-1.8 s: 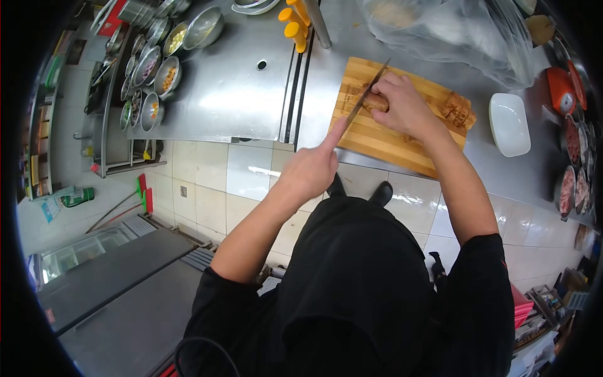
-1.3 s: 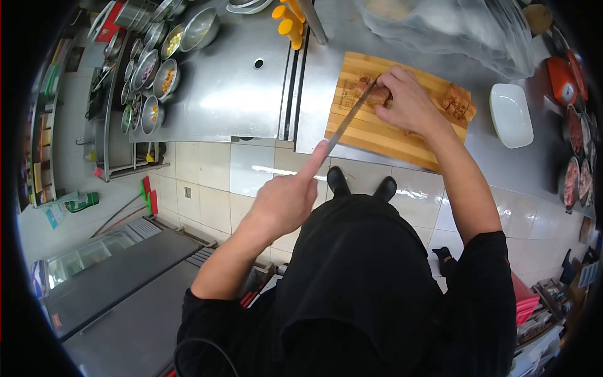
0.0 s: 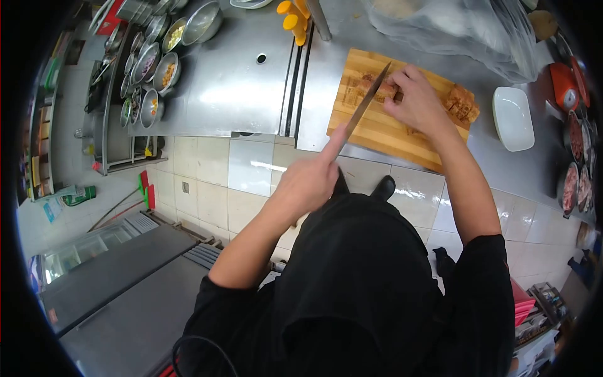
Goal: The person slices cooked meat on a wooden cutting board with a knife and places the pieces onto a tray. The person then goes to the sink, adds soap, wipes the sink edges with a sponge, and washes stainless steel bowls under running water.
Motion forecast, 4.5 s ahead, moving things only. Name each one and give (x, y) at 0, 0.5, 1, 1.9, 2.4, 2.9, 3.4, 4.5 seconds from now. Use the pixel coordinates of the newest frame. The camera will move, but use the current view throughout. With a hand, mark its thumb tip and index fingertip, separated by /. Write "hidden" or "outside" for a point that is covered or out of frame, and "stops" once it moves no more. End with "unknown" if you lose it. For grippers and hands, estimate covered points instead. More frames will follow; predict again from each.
long knife with yellow handle: (351, 125) (360, 133) (379, 124) (329, 120) (378, 155) (427, 168) (427, 158) (419, 170)
left hand: (336, 162)/(341, 123) (337, 174)/(342, 133) (357, 159)/(359, 119) (314, 171)/(311, 131) (326, 208)/(330, 171) (365, 200)/(366, 155) (368, 194)/(374, 153) (358, 208)/(367, 164)
right hand: (391, 99)/(393, 85) (399, 103)/(403, 87) (397, 102)/(401, 91) (398, 98)/(408, 64) (452, 156)/(460, 148) (446, 150)/(453, 120) (422, 127)/(427, 106) (424, 123)/(425, 111)

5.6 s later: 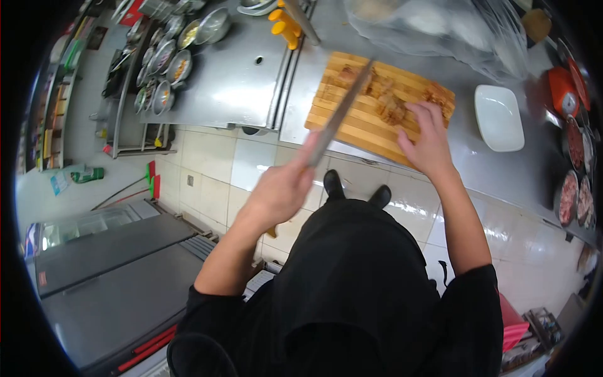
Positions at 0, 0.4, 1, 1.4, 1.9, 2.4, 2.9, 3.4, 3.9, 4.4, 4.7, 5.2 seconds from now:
long knife with yellow handle: (325, 138) (248, 154) (268, 69) stops
piece of cooked meat: (354, 78) (354, 78) (354, 78) (354, 78) (354, 78) (353, 78) (358, 77) (448, 90) (445, 94) (507, 112) (498, 122) (498, 113)
piece of cooked meat: (390, 107) (390, 107) (390, 107) (391, 99) (393, 109) (355, 71) (360, 71) (452, 86) (448, 88) (509, 106) (498, 116) (497, 106)
pile of sliced cooked meat: (438, 99) (438, 99) (438, 99) (438, 99) (438, 99) (438, 99) (438, 99) (438, 99) (440, 105) (505, 121) (496, 134) (499, 134)
left hand: (308, 169)/(311, 129) (240, 172)/(241, 146) (342, 86)/(351, 66) (371, 96)/(382, 83) (375, 106)/(387, 90) (338, 76)/(346, 54) (350, 65)/(346, 63) (447, 70)/(439, 65) (440, 82)/(438, 72) (503, 95)/(497, 96) (497, 108)/(489, 115) (496, 107)/(483, 102)
right hand: (404, 132)/(409, 106) (405, 149)/(418, 116) (389, 129)/(409, 97) (378, 113)/(401, 91) (389, 122)/(400, 97) (356, 87)/(370, 60) (359, 85)/(378, 68) (451, 94)/(469, 86) (431, 118)/(471, 91) (505, 135)/(523, 97) (507, 147)/(505, 106) (526, 137)/(532, 118)

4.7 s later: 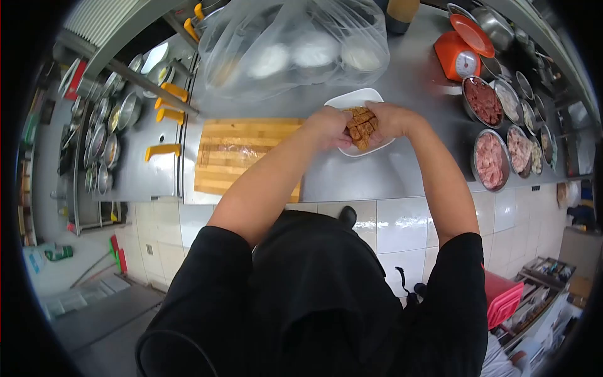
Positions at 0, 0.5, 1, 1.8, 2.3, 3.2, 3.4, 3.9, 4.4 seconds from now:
piece of cooked meat: (361, 125) (359, 116) (359, 116) (365, 120) (364, 116) (508, 244) (527, 253) (552, 271) (531, 320)
piece of cooked meat: (360, 120) (358, 110) (358, 110) (364, 114) (364, 111) (510, 239) (528, 249) (554, 270) (533, 320)
pile of sliced cooked meat: (362, 138) (364, 137) (364, 137) (368, 139) (366, 139) (500, 263) (519, 269) (544, 277) (525, 319)
white rectangular dish: (359, 121) (359, 121) (358, 122) (364, 124) (363, 123) (508, 252) (526, 259) (551, 273) (530, 319)
left hand: (351, 114)/(351, 123) (334, 117)/(328, 117) (200, 32)/(198, 32) (212, 14)/(211, 13) (213, 31)/(211, 28) (490, 159)/(485, 144) (524, 141)/(517, 129) (581, 169)/(578, 162) (554, 217)/(550, 213)
right hand: (374, 146)/(367, 106) (390, 127)/(397, 104) (390, 135)/(386, 137) (393, 139)/(389, 142) (391, 139)/(387, 139) (512, 267)/(505, 264) (525, 273)/(520, 269) (544, 285)/(540, 283) (523, 326)/(520, 324)

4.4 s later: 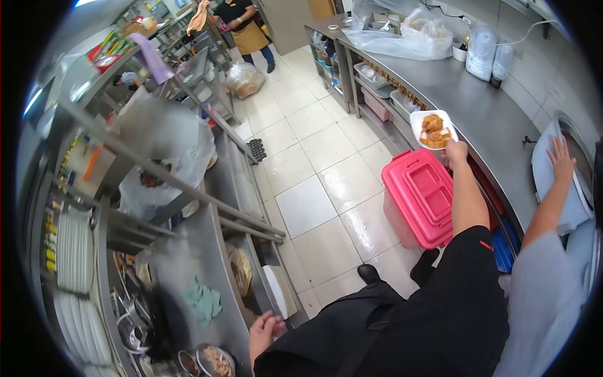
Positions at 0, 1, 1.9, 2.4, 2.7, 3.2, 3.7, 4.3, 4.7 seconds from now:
left hand: (270, 319)/(270, 313) outside outside outside unknown
right hand: (449, 138)/(446, 144) (313, 191)/(320, 190) (310, 283)/(318, 275) (267, 327)/(274, 322) outside unknown

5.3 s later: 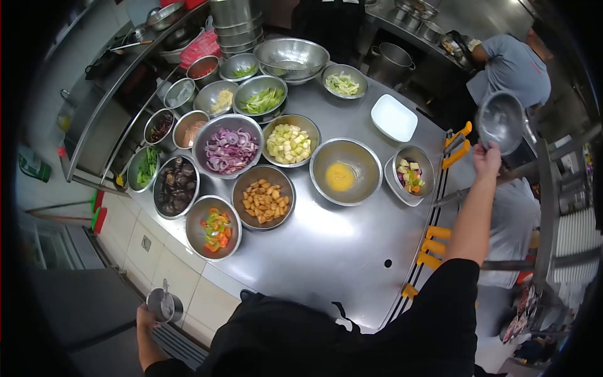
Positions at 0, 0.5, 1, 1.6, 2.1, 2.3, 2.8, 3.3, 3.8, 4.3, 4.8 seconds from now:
steel canister with spoon: (164, 305) (138, 302) (98, 232) (64, 135) (85, 131) (96, 132) (100, 138) stops
stack of steel bowls: (501, 123) (357, 171) (390, 244) (140, 47) (94, 98) (97, 104) (105, 115) (102, 110) stops
left hand: (152, 313)/(154, 307) (135, 290)/(136, 288) (90, 233)/(90, 229) (58, 144)/(59, 142) (82, 137)/(83, 137) (93, 138)/(93, 140) (89, 133)/(91, 135) (79, 106)/(79, 103) (77, 98)/(80, 98) stops
right hand: (487, 142)/(485, 139) (370, 197)/(369, 194) (392, 266)/(397, 261) (150, 48)/(156, 48) (95, 93)/(98, 93) (98, 100)/(101, 100) (106, 113)/(111, 112) (98, 92)/(101, 90) (100, 90)/(108, 79) (99, 91)/(107, 80) (77, 99)/(78, 102)

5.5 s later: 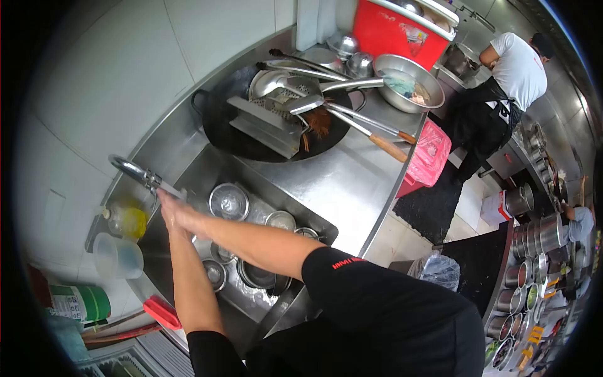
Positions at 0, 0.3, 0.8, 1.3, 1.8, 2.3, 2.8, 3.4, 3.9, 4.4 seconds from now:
stainless steel bowl: (256, 271) (256, 271) (256, 271) (248, 251) stops
stainless steel bowl: hidden hidden hidden hidden (209, 213) (210, 243) (206, 248) (207, 274) stops
translucent plastic tub with sponge: (118, 255) (118, 255) (118, 255) (118, 255) (118, 255) (118, 255) (121, 241) (112, 259) (187, 200) (196, 211)
left hand: (162, 189)/(173, 185) (163, 188)/(173, 181) (236, 251)/(225, 257) (230, 251)/(227, 246) (211, 211)/(212, 209) (206, 260)/(204, 257) (206, 264)/(206, 263) (172, 286)/(155, 294) (202, 222)/(192, 220) (199, 227)/(188, 232)
right hand: (164, 193)/(164, 197) (170, 191)/(167, 197) (225, 209)/(232, 208) (259, 236)/(265, 230) (187, 213)/(189, 207) (102, 270)/(103, 261) (121, 249)/(119, 239) (126, 275)/(126, 267) (209, 227)/(196, 213) (395, 196)/(401, 204)

